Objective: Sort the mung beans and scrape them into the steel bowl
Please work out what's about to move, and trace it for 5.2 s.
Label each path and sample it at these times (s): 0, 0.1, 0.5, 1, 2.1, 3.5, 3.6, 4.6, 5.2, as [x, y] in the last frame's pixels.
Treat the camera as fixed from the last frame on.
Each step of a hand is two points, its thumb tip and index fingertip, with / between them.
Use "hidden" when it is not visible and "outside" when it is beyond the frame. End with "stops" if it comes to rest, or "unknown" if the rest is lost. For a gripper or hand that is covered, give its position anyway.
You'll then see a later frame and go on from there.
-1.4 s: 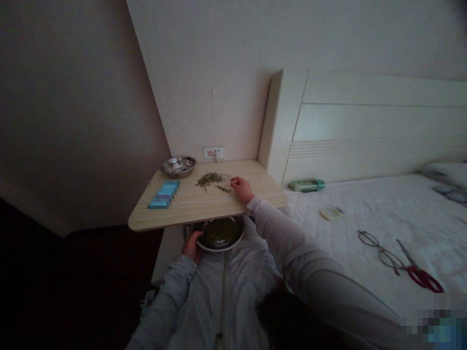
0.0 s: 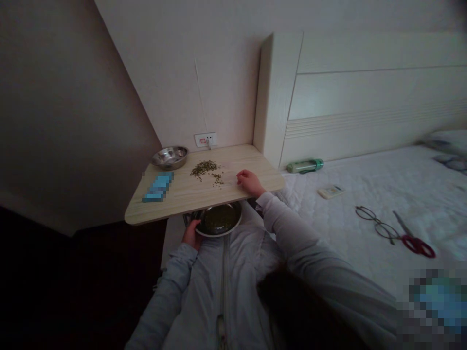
steel bowl with mung beans: [218, 220] [218, 220] [218, 220] [219, 219] [217, 219] [214, 220] [214, 220] [208, 223] [210, 221]
clear round plastic lid: [231, 181] [230, 181] [225, 183] [220, 184] [217, 188] [210, 199] [209, 199] [198, 201] [226, 174]
left hand: [202, 222]/[205, 218] [202, 222]/[206, 217] [202, 221]/[204, 218] [202, 222]/[205, 219] [199, 219]/[202, 215] [194, 217]/[201, 214] [194, 217]/[200, 214] [187, 220]/[193, 216] [189, 219]/[195, 216]
right hand: [239, 178]/[236, 178] [239, 179]/[236, 179] [235, 182]/[232, 181] [231, 183]/[227, 182] [227, 184]/[224, 184] [221, 194]/[216, 194] [220, 193]/[216, 193] [205, 193]/[199, 192] [235, 174]/[231, 171]

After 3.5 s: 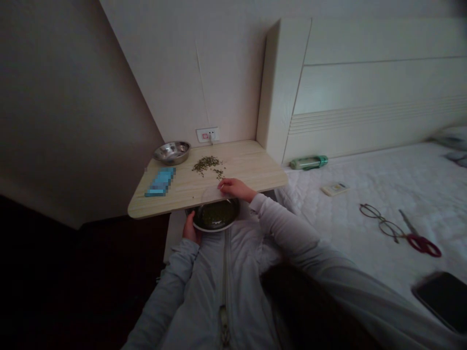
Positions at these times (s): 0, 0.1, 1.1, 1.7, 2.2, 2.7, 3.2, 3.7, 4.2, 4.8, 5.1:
steel bowl with mung beans: [216, 215] [216, 215] [210, 218] [212, 216] [226, 216] stops
clear round plastic lid: [212, 194] [211, 194] [200, 196] [228, 169] [224, 172] [223, 175] [223, 176] [221, 181] [226, 177] stops
left hand: [196, 212]/[203, 209] [196, 212]/[202, 209] [189, 215]/[195, 210] [191, 214]/[197, 211] [206, 214]/[211, 212] stops
right hand: [223, 189]/[218, 190] [222, 189]/[218, 189] [207, 188]/[201, 187] [237, 170]/[234, 167] [233, 173]/[230, 171] [233, 175]/[230, 173] stops

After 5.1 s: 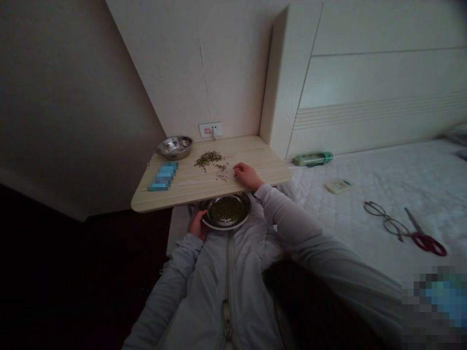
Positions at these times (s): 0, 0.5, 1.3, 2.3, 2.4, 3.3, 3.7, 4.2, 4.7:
clear round plastic lid: [226, 173] [225, 174] [217, 177] [216, 181] [216, 181] [218, 187] [229, 173] [227, 177] [226, 181]
right hand: [237, 171]/[233, 170] [236, 172]/[232, 171] [226, 173]/[223, 173] [227, 176]/[224, 177] [226, 177]/[224, 178] [227, 181]/[225, 183] [238, 169]/[236, 171] [236, 173]/[234, 175] [235, 176]/[233, 179]

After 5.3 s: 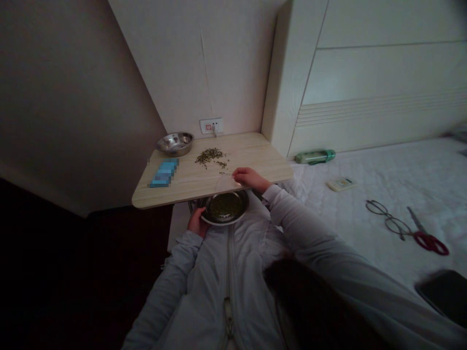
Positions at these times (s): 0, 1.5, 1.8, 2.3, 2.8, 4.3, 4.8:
clear round plastic lid: [225, 182] [225, 171] [225, 172] [225, 175] [224, 180] stops
right hand: [234, 177]/[234, 179] [236, 169]/[232, 169] [235, 169]/[232, 170] [235, 170]/[232, 172] [233, 174]/[231, 175] stops

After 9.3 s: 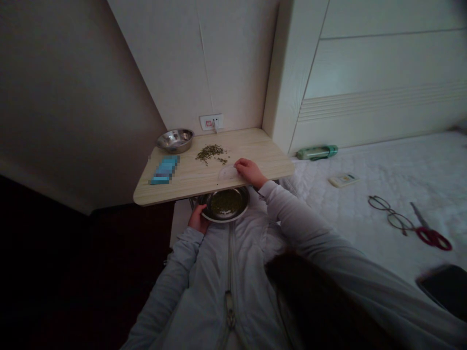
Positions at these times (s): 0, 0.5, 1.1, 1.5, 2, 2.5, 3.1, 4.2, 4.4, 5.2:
clear round plastic lid: [228, 173] [227, 176] [232, 166] [234, 164] [233, 167] [231, 170] [230, 171] [231, 174] [231, 175] [229, 179]
right hand: [236, 167]/[234, 169] [234, 169]/[232, 172] [241, 162]/[238, 164] [244, 160]/[241, 159] [242, 161]/[239, 162] [240, 163]/[237, 164] [239, 165]/[235, 166] [239, 166]/[237, 168] [237, 167]/[235, 169] [235, 171]/[233, 173]

